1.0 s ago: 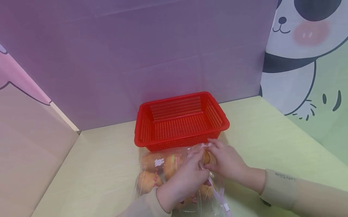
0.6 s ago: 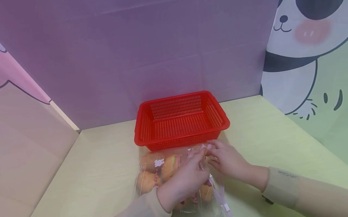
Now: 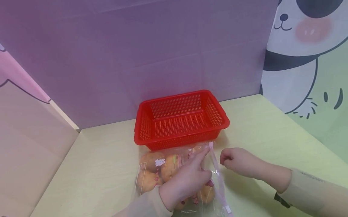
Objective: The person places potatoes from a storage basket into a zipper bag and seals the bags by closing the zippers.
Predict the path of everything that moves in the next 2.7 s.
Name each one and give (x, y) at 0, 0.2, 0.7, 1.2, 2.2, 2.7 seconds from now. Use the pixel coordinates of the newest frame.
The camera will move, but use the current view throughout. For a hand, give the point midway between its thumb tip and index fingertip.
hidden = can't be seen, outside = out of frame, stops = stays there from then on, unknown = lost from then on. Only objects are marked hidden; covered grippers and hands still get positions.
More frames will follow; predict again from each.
clear printed zipper bag of potatoes: (179, 183) (180, 183) (180, 183) (183, 184) (201, 195) (206, 188)
left hand: (205, 159) (207, 159) (208, 162) (209, 162) (205, 154) (200, 139)
right hand: (217, 163) (222, 173) (226, 199) (230, 208) (252, 211) (253, 184)

